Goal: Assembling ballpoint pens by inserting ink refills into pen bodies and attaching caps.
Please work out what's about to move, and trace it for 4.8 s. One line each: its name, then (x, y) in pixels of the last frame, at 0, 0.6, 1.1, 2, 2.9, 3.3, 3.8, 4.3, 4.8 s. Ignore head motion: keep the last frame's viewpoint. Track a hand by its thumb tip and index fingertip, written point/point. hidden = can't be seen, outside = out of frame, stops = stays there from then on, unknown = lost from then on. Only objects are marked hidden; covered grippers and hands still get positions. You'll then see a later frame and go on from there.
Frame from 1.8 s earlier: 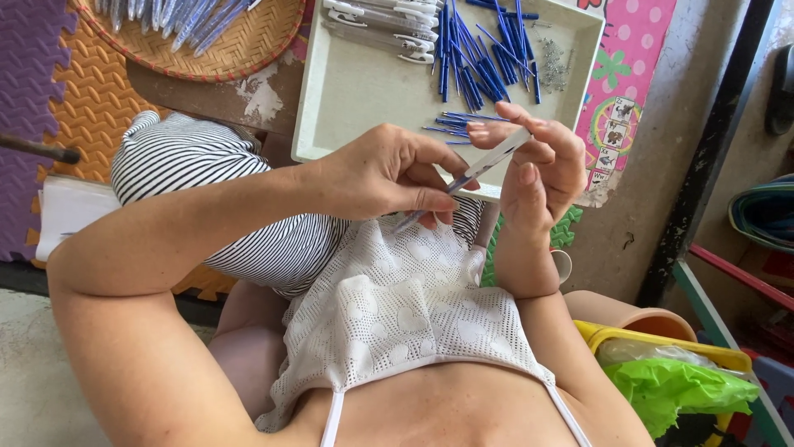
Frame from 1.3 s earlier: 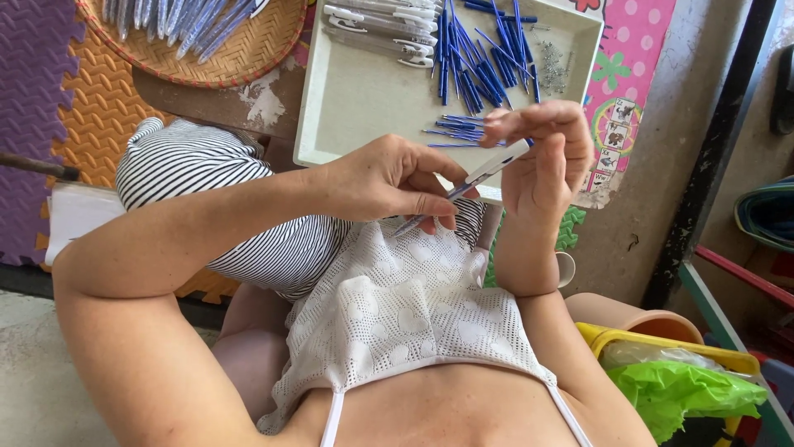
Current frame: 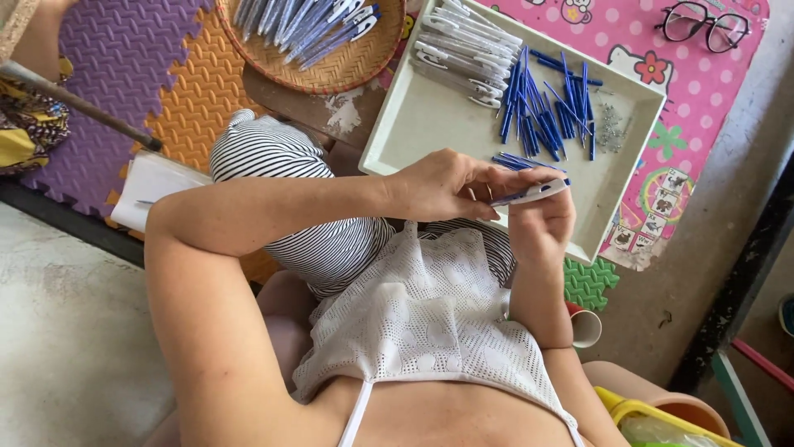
assembled blue pen with white clip: (524, 195) (405, 52) (354, 55) (354, 44) (362, 52) stops
left hand: (500, 220)/(512, 202) (407, 71)/(412, 56) (336, 62)/(333, 49) (326, 49)/(340, 41) unknown
right hand: (536, 202)/(527, 176) (535, 193)/(564, 163) (544, 198)/(568, 175) (539, 197)/(550, 178) (543, 199)/(548, 186) (539, 197)/(543, 185) (536, 199)/(551, 180) (625, 225)/(625, 212) (622, 221)/(623, 208)

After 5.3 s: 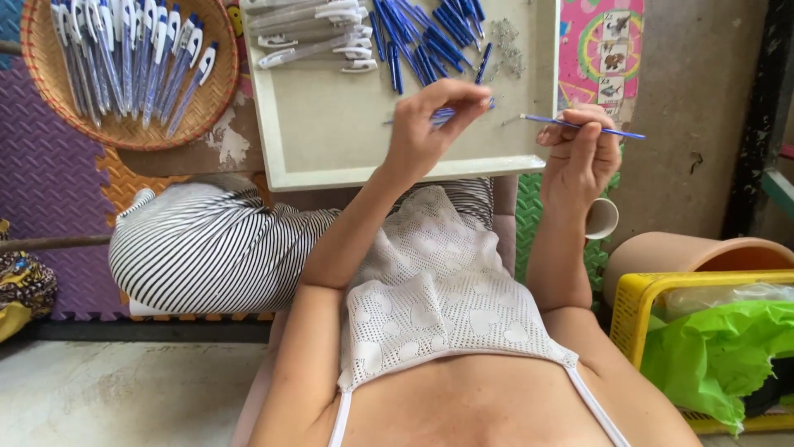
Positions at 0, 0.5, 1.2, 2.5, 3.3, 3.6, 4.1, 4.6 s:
clear pen barrel with white clip: (306, 51) (306, 51) (306, 51) (370, 143) (407, 220) (363, 175) (365, 169) (390, 152)
thin blue ink refill: (583, 127) (535, 165) (502, 166) (492, 164) (436, 217) hidden hidden hidden
small metal spring: (507, 119) (452, 163) (463, 173) (449, 159) hidden hidden hidden hidden
left hand: (487, 109)/(491, 92) (449, 168)/(447, 157) (467, 173)/(469, 155) (382, 149)/(374, 130) (406, 225)/(419, 213) (380, 185)/(393, 174) (379, 177)/(388, 158) (409, 168)/(411, 153)
right hand: (592, 129)/(573, 116) (540, 168)/(555, 163) (517, 166)/(517, 159) (485, 167)/(489, 162) (426, 227)/(424, 199) (471, 146)/(460, 136) (471, 101)/(461, 79) (418, 164)/(424, 154)

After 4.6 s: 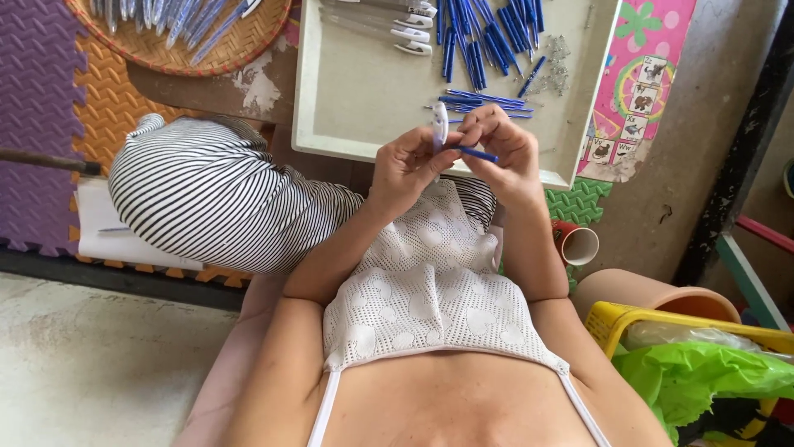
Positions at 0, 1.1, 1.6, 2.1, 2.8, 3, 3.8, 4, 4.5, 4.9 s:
clear pen barrel with white clip: (439, 132) (461, 187) (468, 170) (470, 161) (457, 184) (456, 194) (462, 203) (461, 213) (473, 208) (385, 109)
blue pen plunger cap: (478, 154) (520, 151) (501, 122) (490, 128) (495, 169) (496, 172) (504, 190) (503, 207) (514, 198) hidden
left hand: (452, 152)/(456, 137) (453, 198)/(478, 187) (459, 193)/(482, 194) (461, 186)/(479, 176) (441, 193)/(453, 181) (445, 201)/(452, 195) (450, 215)/(458, 210) (449, 218)/(461, 213) (461, 220)/(484, 204) (379, 125)/(384, 104)
right hand: (459, 151)/(467, 142) (523, 152)/(514, 144) (532, 136)/(502, 95) (462, 180)/(484, 90) (520, 151)/(446, 178) (506, 163)/(456, 196) (450, 204)/(453, 187) (528, 203)/(448, 202) (455, 217)/(475, 174) (521, 164)/(550, 109)

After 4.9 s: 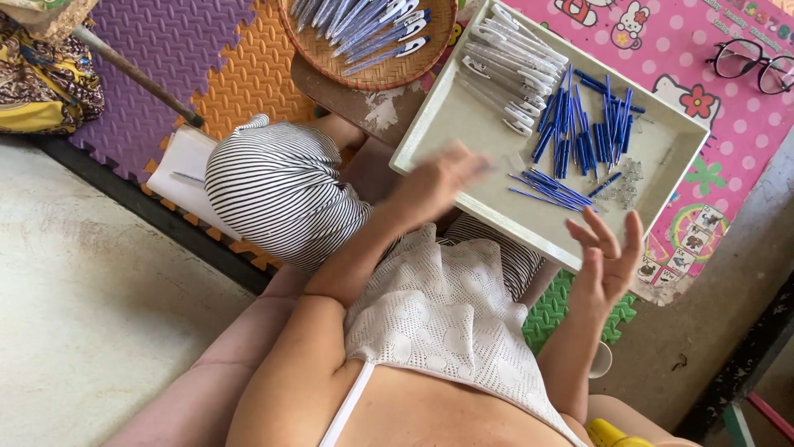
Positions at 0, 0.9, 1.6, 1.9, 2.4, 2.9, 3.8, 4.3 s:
clear pen barrel with white clip: (491, 165) (419, 43) stops
left hand: (480, 175)/(490, 161) (446, 70)/(455, 47) (545, 174)/(554, 173) (536, 215)/(548, 210) (531, 206)/(543, 199) (540, 209)/(548, 197) (533, 194)/(541, 184) (522, 187)/(527, 170)
right hand: (591, 250)/(630, 214) (600, 244)/(621, 227) (626, 226)/(630, 213) (616, 192)/(626, 177) (614, 201)/(622, 184) (556, 213)/(573, 191) (562, 139)/(561, 127) (613, 159)/(613, 148)

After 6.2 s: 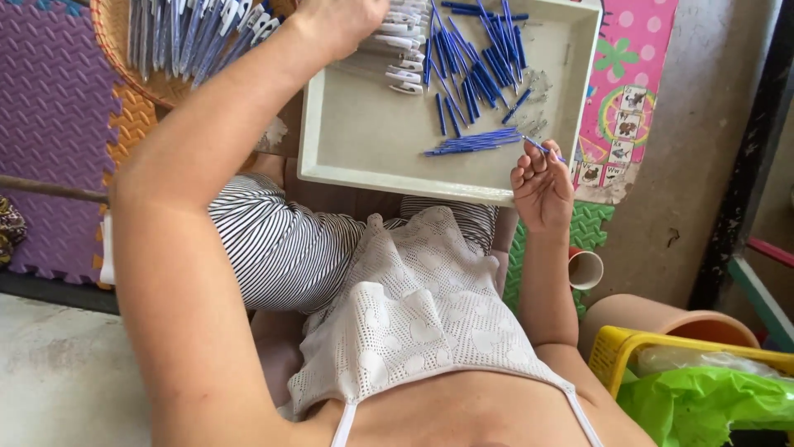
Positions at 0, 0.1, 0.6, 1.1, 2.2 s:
thin blue ink refill: (543, 149) (546, 150) (542, 161) (480, 228) (479, 199)
small metal spring: (525, 138) (528, 139) (511, 149) (424, 217) (436, 202)
clear pen barrel with white clip: hidden hidden (388, 79) (347, 183) (344, 196)
left hand: (363, 5)/(383, 7) (349, 11)/(362, 14) (388, 74)/(374, 45) (326, 181)/(322, 163) (332, 197)/(323, 185)
right hand: (554, 157)/(549, 145) (555, 160)/(552, 147) (556, 167)/(550, 154) (493, 233)/(484, 227) (496, 201)/(488, 194)

